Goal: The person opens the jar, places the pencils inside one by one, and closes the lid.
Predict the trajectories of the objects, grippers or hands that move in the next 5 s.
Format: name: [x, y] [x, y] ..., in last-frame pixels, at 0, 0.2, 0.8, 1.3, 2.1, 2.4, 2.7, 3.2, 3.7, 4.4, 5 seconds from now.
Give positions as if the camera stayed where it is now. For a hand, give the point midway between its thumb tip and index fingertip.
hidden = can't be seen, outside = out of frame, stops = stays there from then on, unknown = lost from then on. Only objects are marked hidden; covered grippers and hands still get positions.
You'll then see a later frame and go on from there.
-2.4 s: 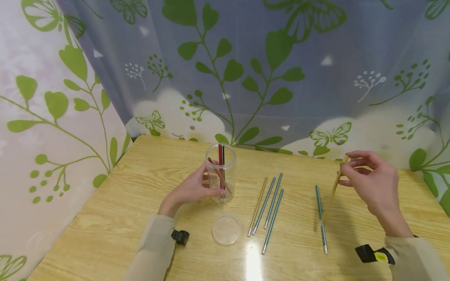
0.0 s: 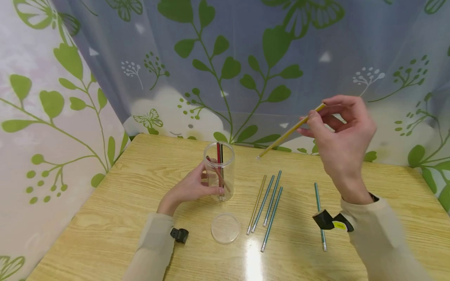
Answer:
yellow pencil: [290, 131] [285, 128] [269, 125] [252, 132] [230, 155] [230, 161] [229, 167] [226, 173] [224, 174] [220, 174] [220, 174]
right hand: [312, 111] [308, 109] [292, 108] [270, 115] [237, 138] [232, 144] [229, 149] [223, 154] [219, 159] [224, 156] [257, 160]

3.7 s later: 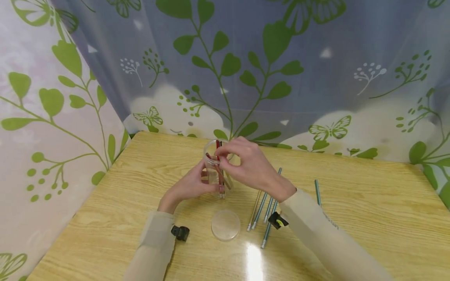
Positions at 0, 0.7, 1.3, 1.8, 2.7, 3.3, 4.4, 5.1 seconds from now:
right hand: [219, 157] [224, 154] [257, 158] [278, 165] [304, 179] [310, 188] [310, 191] [314, 184]

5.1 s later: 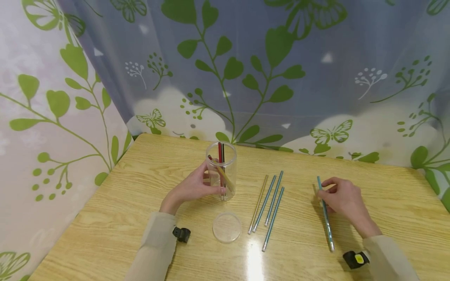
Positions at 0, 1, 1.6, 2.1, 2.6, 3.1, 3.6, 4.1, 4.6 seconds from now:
teal pencil: [326, 213] [322, 183] [316, 160] [310, 142] [303, 132] [295, 124] [279, 118] [256, 119] [240, 133]
right hand: [315, 187] [319, 156] [316, 139] [314, 126] [311, 118] [305, 112] [288, 107] [265, 110] [246, 121]

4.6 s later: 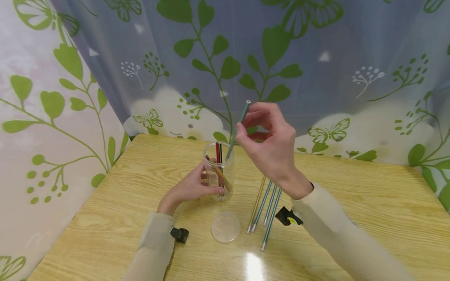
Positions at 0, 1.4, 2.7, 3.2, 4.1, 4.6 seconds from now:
teal pencil: [237, 133] [224, 168] [222, 174] stops
right hand: [243, 121] [216, 152] [216, 162] [237, 157] [275, 180] [277, 192]

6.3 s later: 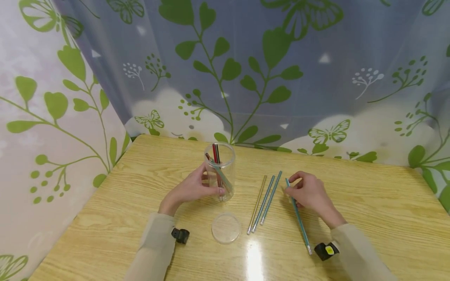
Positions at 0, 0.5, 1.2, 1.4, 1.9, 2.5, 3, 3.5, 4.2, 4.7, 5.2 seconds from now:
teal pencil: [298, 216] [301, 207] [299, 180] [299, 173] [295, 157] [286, 136] [276, 125] [256, 128] [235, 143] [231, 150] [228, 154]
right hand: [284, 185] [290, 174] [300, 151] [303, 146] [306, 133] [303, 117] [296, 109] [273, 112] [244, 127] [233, 134] [225, 138]

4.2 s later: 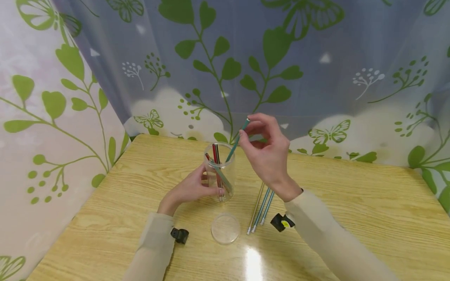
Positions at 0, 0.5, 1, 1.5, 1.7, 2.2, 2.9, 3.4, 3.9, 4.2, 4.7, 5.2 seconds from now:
teal pencil: [236, 144] [231, 150] [228, 154] [225, 161] [224, 163] [222, 171] stops
right hand: [244, 127] [233, 134] [225, 138] [220, 145] [218, 148] [215, 154] [223, 145] [246, 151] [266, 163] [272, 168] [274, 178] [275, 181]

